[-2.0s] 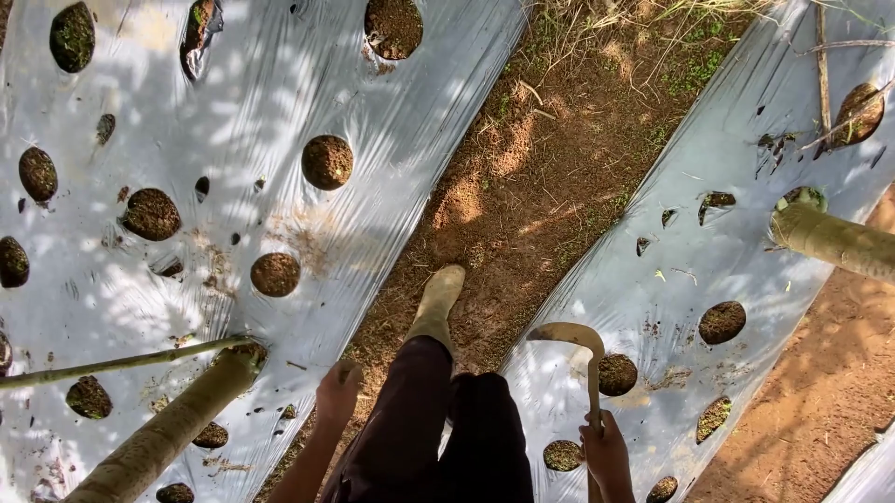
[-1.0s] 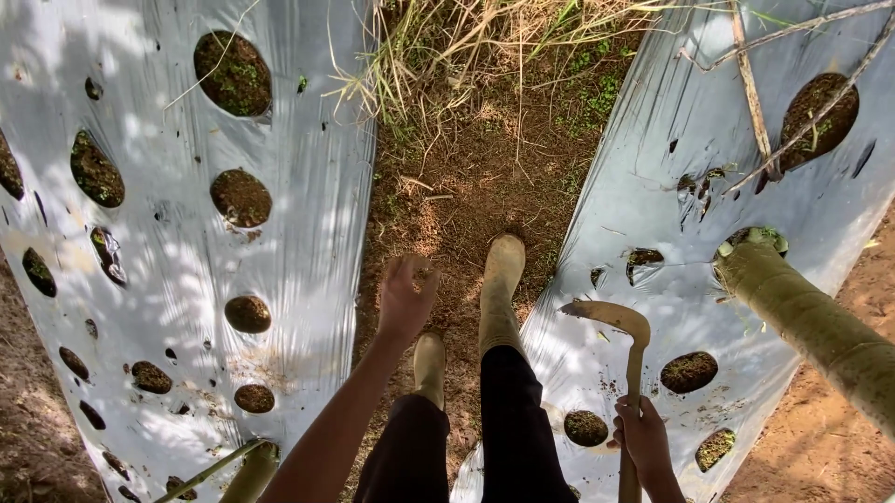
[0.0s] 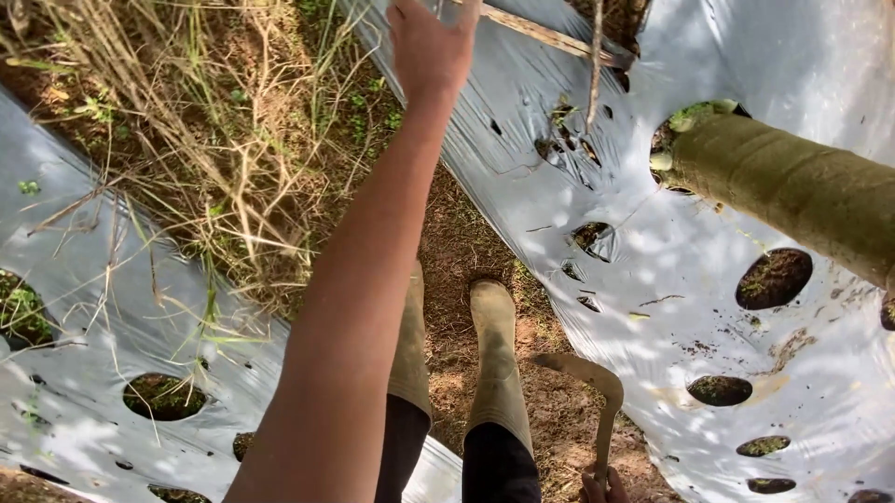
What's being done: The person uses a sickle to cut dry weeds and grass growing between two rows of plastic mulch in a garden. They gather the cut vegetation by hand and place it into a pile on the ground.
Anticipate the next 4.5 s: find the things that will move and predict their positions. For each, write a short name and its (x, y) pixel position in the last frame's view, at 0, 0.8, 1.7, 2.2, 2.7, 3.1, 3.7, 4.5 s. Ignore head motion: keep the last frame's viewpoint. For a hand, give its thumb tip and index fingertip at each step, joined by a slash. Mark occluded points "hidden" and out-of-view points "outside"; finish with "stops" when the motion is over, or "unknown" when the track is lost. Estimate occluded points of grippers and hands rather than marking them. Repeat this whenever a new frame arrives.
sickle with wooden handle: (607, 419) (604, 420) (630, 410) (609, 429) (526, 399) (483, 295) (481, 283) (485, 313)
pale dry stalk: (538, 31) (521, 71) (358, 176) (378, 285) (378, 327) (367, 273) (385, 240) (370, 281)
long grey dry stalk: (597, 42) (532, 61) (314, 245) (290, 374) (309, 393) (332, 354) (350, 331) (351, 439)
thin mottled dry stalk: hidden hidden hidden hidden hidden (353, 314) (363, 297) (373, 327)
left hand: outside (540, 61)/(495, 47) (370, 286)/(380, 279) (340, 413)/(339, 385) (354, 399)/(342, 377) (364, 320)/(334, 312) (376, 279)/(368, 269) (365, 297)/(369, 279)
right hand: (587, 464)/(588, 463) (583, 467)/(583, 475) (625, 469)/(622, 467) (612, 478)/(612, 479) (536, 438)/(538, 427) (494, 322)/(498, 301) (486, 310)/(483, 309) (482, 333)/(480, 334)

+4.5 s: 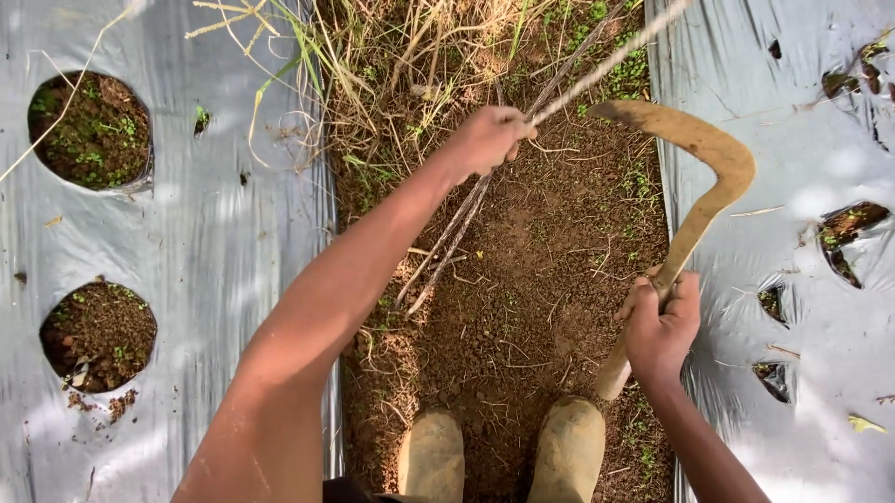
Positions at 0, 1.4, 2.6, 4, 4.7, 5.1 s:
sickle with wooden handle: (696, 224) (609, 242) (635, 242) (700, 252) (701, 254) (628, 233)
pale dry stalk: (552, 108) (493, 178) (480, 164) (593, 161) (571, 139) (357, 246)
left hand: (525, 129)/(528, 131) (494, 187)/(505, 185) (451, 178)/(442, 176) (585, 191)/(571, 159) (561, 178)/(555, 162) (379, 257)/(366, 240)
right hand: (648, 281)/(648, 277) (582, 303)/(584, 292) (605, 298)/(608, 285) (659, 308)/(661, 295) (661, 309)/(663, 308) (601, 290)/(605, 282)

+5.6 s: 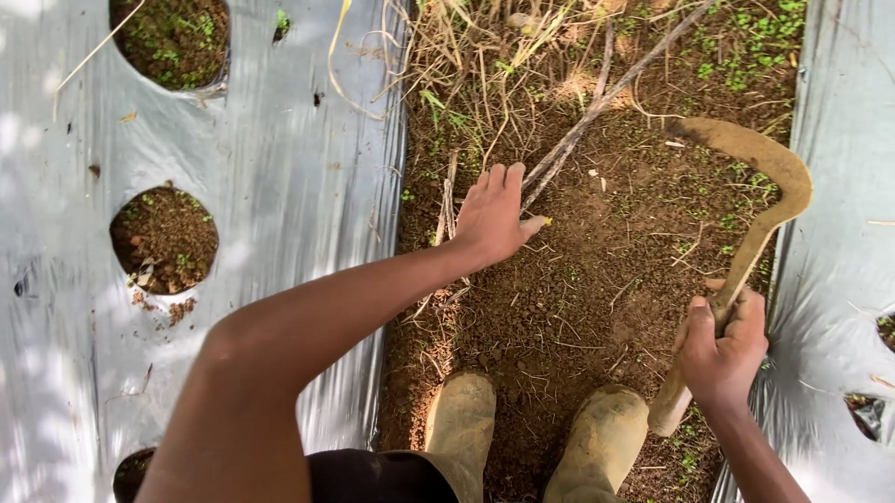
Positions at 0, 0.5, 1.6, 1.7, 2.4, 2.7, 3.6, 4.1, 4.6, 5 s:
sickle with wooden handle: (755, 243) (743, 245) (678, 249) (671, 244) (694, 239) (782, 240) (682, 243) (691, 236) (695, 236) (713, 235)
long grey dry stalk: (594, 112) (609, 117) (596, 102) (603, 103) (631, 108) (629, 100) (608, 99) (608, 99) (608, 99) (635, 68)
bundle of short stalk pieces: hidden hidden hidden hidden hidden hidden hidden (450, 256) (436, 241) (444, 250)
left hand: (544, 222)/(522, 171) (575, 177)/(559, 166) (539, 161)/(540, 149) (548, 161)/(546, 155) (532, 173)/(535, 156) (527, 164)/(533, 156) (496, 181)/(498, 175) (487, 264)/(491, 192) (443, 252)/(447, 217) (534, 157)/(528, 130)
right hand: (703, 297)/(706, 294) (699, 306)/(704, 289) (650, 307)/(654, 288) (644, 304)/(650, 286) (650, 304)/(651, 282) (691, 290)/(697, 273) (651, 306)/(647, 293) (664, 296)/(663, 282) (665, 294)/(666, 279) (675, 295)/(675, 281)

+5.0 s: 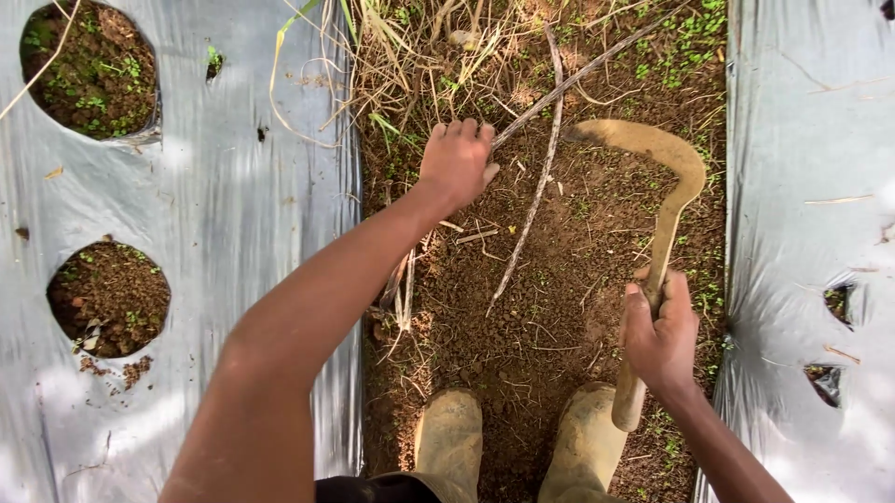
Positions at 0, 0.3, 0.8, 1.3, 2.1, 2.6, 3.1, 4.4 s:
sickle with wooden handle: (667, 228) (679, 226) (642, 226) (724, 202) (599, 245) (607, 238) (614, 249) (509, 287)
long grey dry stalk: (573, 80) (582, 86) (574, 83) (581, 113) (611, 150) (562, 173) (500, 146) (362, 199)
left hand: (491, 167)/(482, 141) (520, 146)/(519, 143) (491, 142)/(487, 131) (484, 161)/(489, 147) (466, 194)/(479, 184) (462, 190)/(476, 175) (481, 157)/(482, 156) (378, 162)/(395, 167)
right hand: (639, 289)/(638, 275) (647, 287)/(646, 274) (618, 288)/(617, 276) (659, 260)/(658, 243) (585, 300)/(575, 293) (586, 294)/(577, 286) (585, 306)/(580, 300) (526, 340)/(515, 336)

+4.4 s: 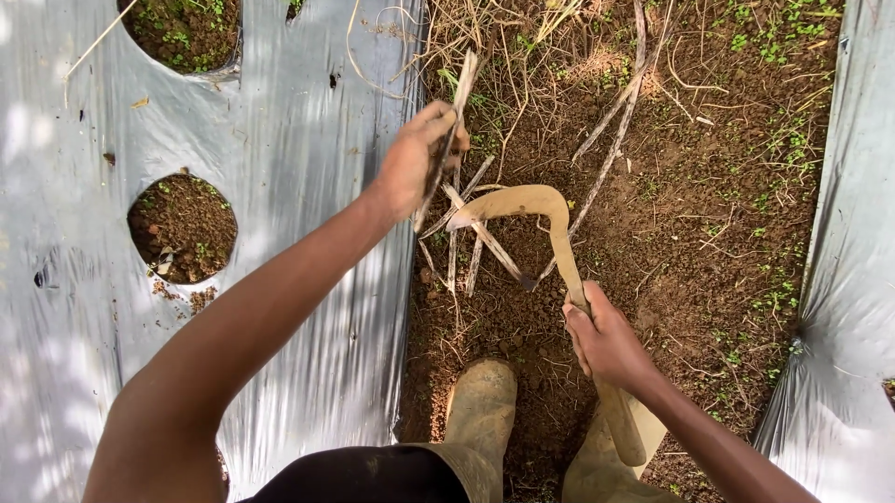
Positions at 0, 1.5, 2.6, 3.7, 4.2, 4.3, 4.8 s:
sickle with wooden handle: (565, 261) (676, 205) (686, 210) (572, 256) (621, 220) (621, 221) (630, 223)
bundle of short stalk pieces: (468, 238) (461, 237) (459, 261) (455, 258) (465, 249) (465, 249) (466, 270)
left hand: (448, 117)/(465, 124) (510, 226)/(522, 171) (486, 220)/(489, 196) (431, 283)/(458, 282) (475, 198)/(475, 144) (483, 185)/(468, 131) (481, 227)/(481, 180)
right hand: (576, 317)/(565, 312) (647, 260)/(646, 251) (659, 263)/(658, 254) (593, 307)/(579, 299) (613, 278)/(605, 270) (612, 276)/(604, 271) (619, 275)/(610, 268)

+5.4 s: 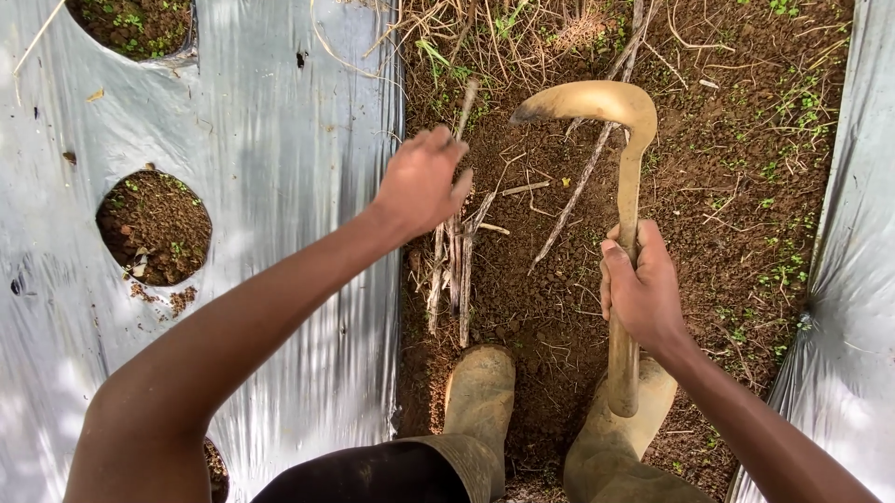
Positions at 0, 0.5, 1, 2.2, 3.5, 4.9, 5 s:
sickle with wooden handle: (629, 190) (632, 226) (720, 184) (701, 186) (824, 203) (655, 239) (680, 224)
thin mottled dry stalk: (604, 137) (604, 137) (604, 137) (604, 137) (657, 82) (566, 113) (563, 107)
left hand: (468, 174)/(457, 158) (405, 232)/(415, 230) (532, 238)/(535, 226) (417, 291)/(417, 283) (623, 97)/(616, 90) (555, 117)/(562, 124) (560, 110)/(559, 122)
right hand: (617, 248)/(608, 240) (624, 279)/(614, 282) (684, 247)/(682, 244) (670, 237)/(668, 235) (751, 262)/(756, 248) (638, 295)/(629, 281) (653, 282)/(648, 270)

